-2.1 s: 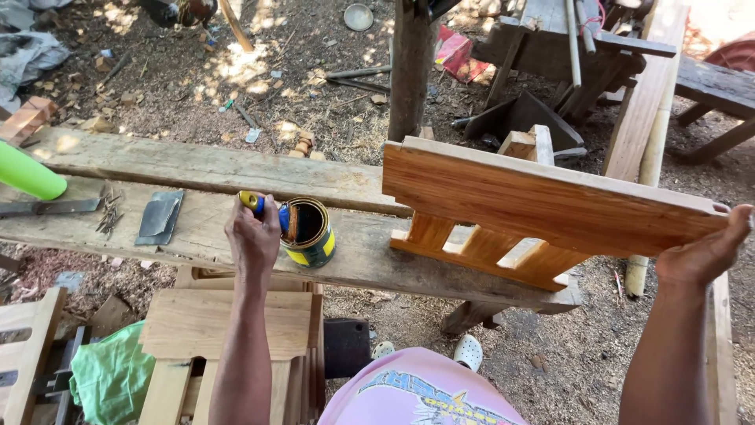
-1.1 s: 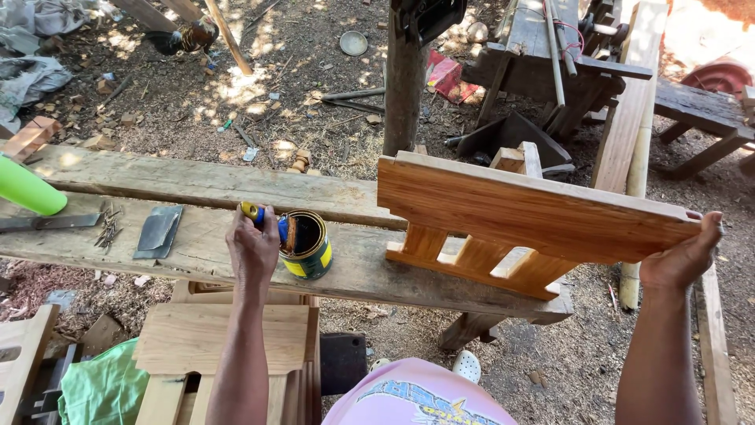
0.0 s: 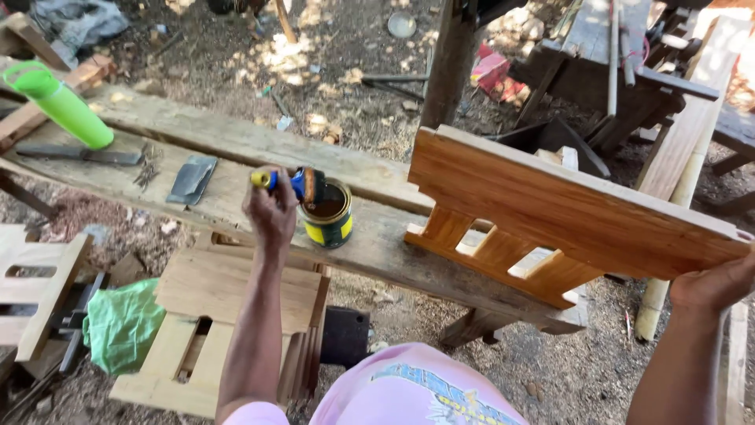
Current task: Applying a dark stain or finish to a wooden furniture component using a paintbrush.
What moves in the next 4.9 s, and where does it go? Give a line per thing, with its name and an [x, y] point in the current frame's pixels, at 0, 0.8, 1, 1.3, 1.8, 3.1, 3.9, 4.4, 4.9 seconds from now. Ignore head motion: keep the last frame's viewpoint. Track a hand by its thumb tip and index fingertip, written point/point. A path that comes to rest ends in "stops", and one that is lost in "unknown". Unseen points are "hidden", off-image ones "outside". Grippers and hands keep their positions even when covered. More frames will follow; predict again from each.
blue and yellow paintbrush: [293, 183] [265, 218] [282, 228] [344, 263] [365, 242] [367, 225] [373, 228] [357, 217] [363, 222]
stained slotted wooden panel: [543, 218] [528, 214] [527, 213] [527, 212] [526, 213] [546, 221] stops
left hand: [283, 174]/[282, 177] [231, 234]/[240, 246] [258, 256]/[267, 253] [309, 280]/[317, 282] [338, 247]/[337, 247] [365, 223]/[362, 221] [361, 220]/[365, 222] [332, 210]/[340, 212] [338, 220]/[342, 219]
right hand: outside/[748, 230] [752, 247]/[740, 234] [750, 244]/[740, 231] [747, 231]/[734, 222] [754, 232]/[744, 227] outside outside outside/[754, 221] [753, 266]/[753, 224]

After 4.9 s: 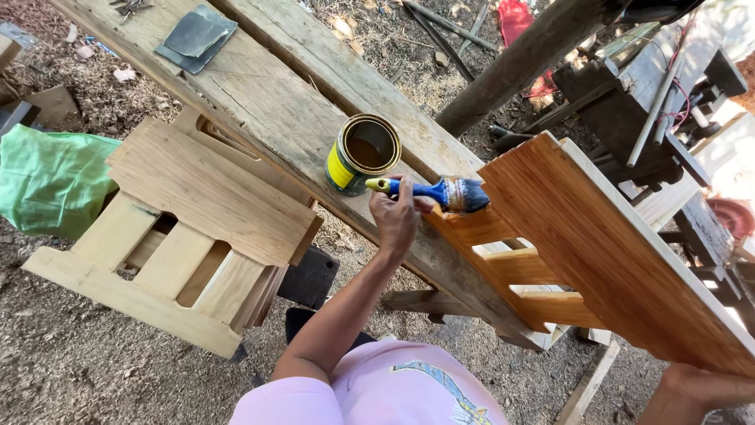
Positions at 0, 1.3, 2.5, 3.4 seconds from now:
blue and yellow paintbrush: [432, 191] [430, 187] [413, 193] [416, 195]
stained slotted wooden panel: [587, 257] hidden [569, 243] [572, 238]
left hand: [406, 177]/[407, 177] [423, 175]/[423, 178] [380, 198]/[387, 202] [382, 200]/[387, 207]

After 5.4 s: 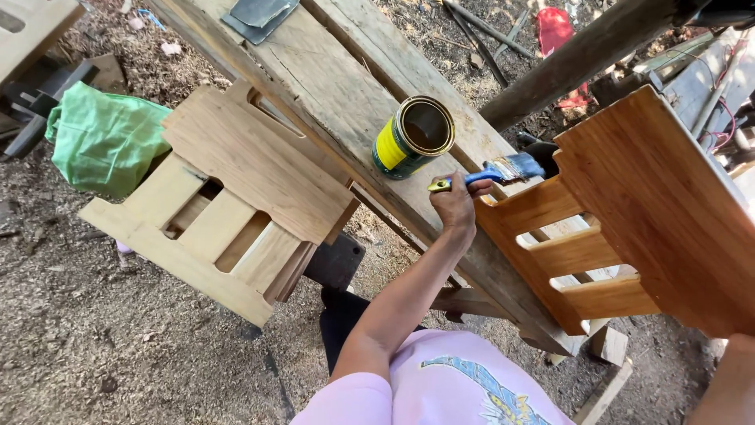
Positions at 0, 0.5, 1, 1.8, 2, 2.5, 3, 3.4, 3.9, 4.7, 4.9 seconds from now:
blue and yellow paintbrush: [485, 175] [496, 186] [505, 190] [556, 292] [588, 297] [559, 261] [573, 259] [563, 247] [581, 243] [564, 246] [553, 245]
stained slotted wooden panel: hidden hidden [627, 229] [619, 243] [631, 250] [674, 267] [687, 273] [669, 264] [627, 243] [613, 248] [609, 250]
left hand: [457, 169]/[457, 174] [466, 183]/[467, 185] [470, 190]/[479, 193] [542, 303]/[539, 293] [573, 306]/[577, 302] [550, 276]/[554, 267] [569, 270]/[568, 262] [559, 258]/[560, 253] [582, 254]/[577, 246] [559, 256]/[563, 245] [552, 256]/[554, 244]

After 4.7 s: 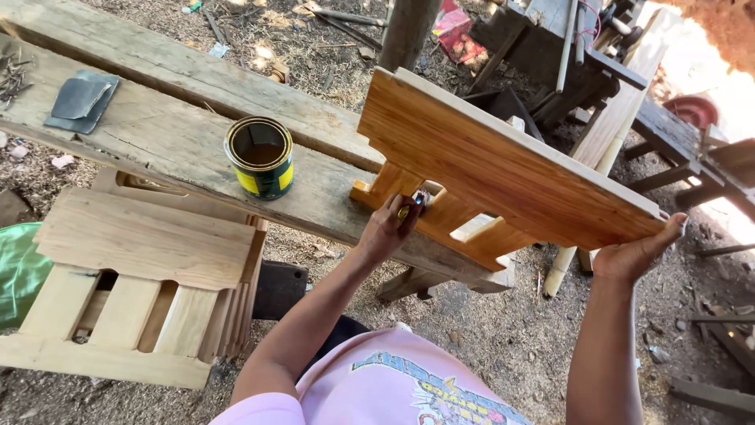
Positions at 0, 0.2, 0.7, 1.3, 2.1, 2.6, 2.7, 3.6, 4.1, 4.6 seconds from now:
blue and yellow paintbrush: [416, 201] [411, 204] [410, 208] [397, 210] [385, 218] [382, 218] [386, 218] [403, 212] [411, 214] [424, 227]
stained slotted wooden panel: [490, 177] [489, 180] [488, 178] [495, 173] [508, 165] [507, 167] [508, 166] [507, 165] [502, 166] [487, 158]
left hand: [416, 212]/[414, 201] [414, 214]/[410, 202] [412, 222]/[408, 212] [388, 222]/[388, 213] [379, 231]/[378, 219] [378, 218]/[379, 216] [379, 210]/[381, 211] [401, 244]/[404, 235] [405, 243]/[408, 232] [428, 255]/[426, 244]
right hand: [678, 224]/[677, 220] [681, 224]/[677, 220] [678, 219]/[678, 215] [683, 217]/[675, 205] [700, 212]/[696, 197] [701, 218]/[693, 198] [702, 217]/[697, 202] [699, 209]/[702, 202] [692, 206]/[692, 203] [699, 210]/[673, 199]

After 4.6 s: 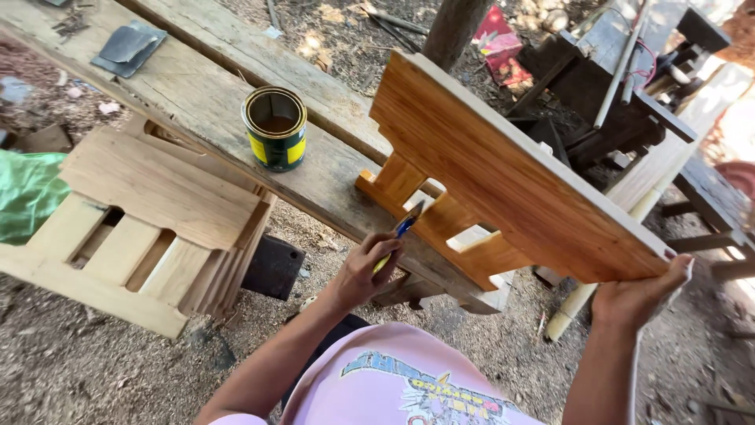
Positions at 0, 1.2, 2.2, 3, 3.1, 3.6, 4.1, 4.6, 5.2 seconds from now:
blue and yellow paintbrush: [402, 229] [431, 234] [442, 248] [444, 240] [441, 240] [441, 243] [439, 239] [429, 231] [432, 210]
stained slotted wooden panel: [486, 179] [512, 212] [511, 215] [511, 211] [511, 209] [508, 209] [512, 210] [512, 203] [514, 204]
left hand: [401, 258]/[400, 246] [440, 252]/[440, 242] [458, 276]/[461, 266] [458, 266]/[461, 257] [456, 270]/[461, 262] [459, 273]/[462, 263] [447, 266]/[451, 258] [433, 255]/[435, 243] [438, 230]/[444, 223]
right hand: [686, 267]/[667, 255] [667, 273]/[621, 257] [668, 276]/[627, 255] [665, 270]/[624, 250] [664, 270]/[622, 250] [668, 271]/[623, 250] [668, 272]/[625, 249] [679, 273]/[633, 255] [672, 279]/[624, 255]

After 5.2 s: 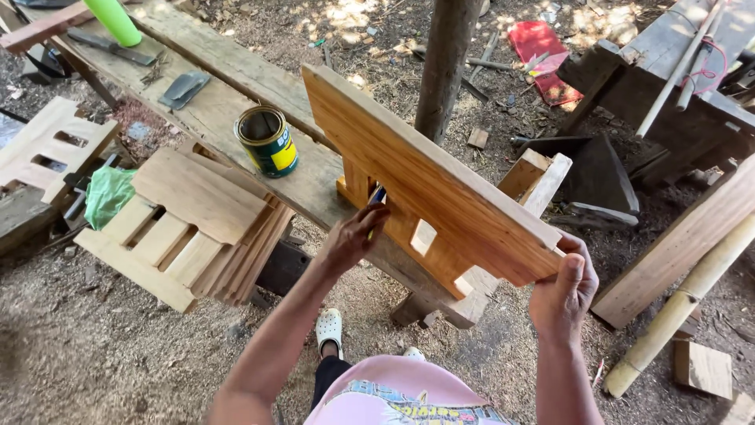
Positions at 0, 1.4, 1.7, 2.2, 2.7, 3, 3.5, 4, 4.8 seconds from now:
blue and yellow paintbrush: [375, 201] [346, 195] [349, 210] [334, 203] [325, 202] [325, 199] [298, 201] [225, 200] [224, 197]
stained slotted wooden panel: [422, 187] [446, 183] [469, 189] [476, 188] [493, 195] [473, 198] [466, 194] [440, 182] [448, 188]
left hand: [381, 221]/[389, 214] [342, 210]/[343, 198] [345, 221]/[348, 212] [326, 232]/[326, 223] [312, 231]/[314, 224] [314, 224]/[315, 217] [283, 208]/[287, 198] [197, 205]/[204, 193] [204, 186]/[212, 183]
right hand: [580, 265]/[552, 244] [596, 254]/[597, 239] [603, 247]/[647, 279] [605, 254]/[616, 232] [627, 253]/[663, 285] [604, 247]/[649, 287] [609, 250]/[644, 274] [592, 236]/[578, 221] [592, 234]/[610, 236]

